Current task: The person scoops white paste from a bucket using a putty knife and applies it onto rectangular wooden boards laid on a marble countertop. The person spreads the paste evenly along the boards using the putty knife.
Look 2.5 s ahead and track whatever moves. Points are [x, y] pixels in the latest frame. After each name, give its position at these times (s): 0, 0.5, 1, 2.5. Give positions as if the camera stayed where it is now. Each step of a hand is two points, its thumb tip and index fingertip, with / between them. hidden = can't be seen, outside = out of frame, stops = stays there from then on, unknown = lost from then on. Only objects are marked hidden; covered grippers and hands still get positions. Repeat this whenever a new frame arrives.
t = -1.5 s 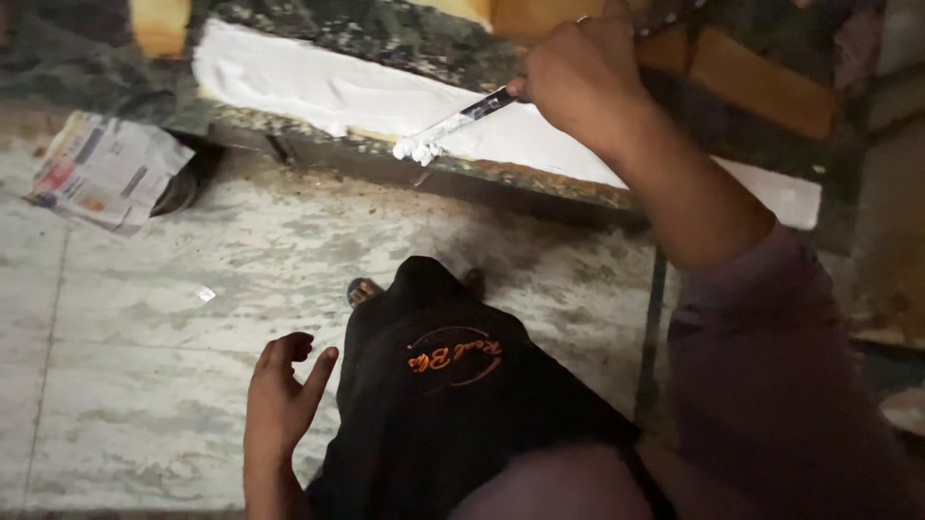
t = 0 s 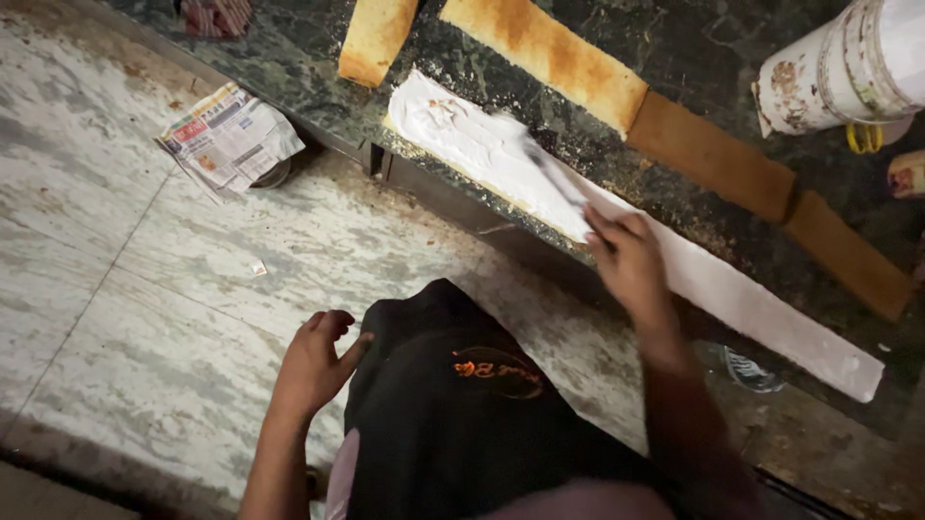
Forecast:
metal putty knife with black handle: [564, 185] [486, 158] [472, 131] [565, 208]
left hand: [371, 333]/[350, 318] [367, 347]/[347, 334] [368, 346]/[347, 334] [405, 315]/[384, 284]
right hand: [576, 232]/[576, 203] [511, 205]/[506, 176] [506, 162]/[487, 140] [578, 256]/[590, 226]

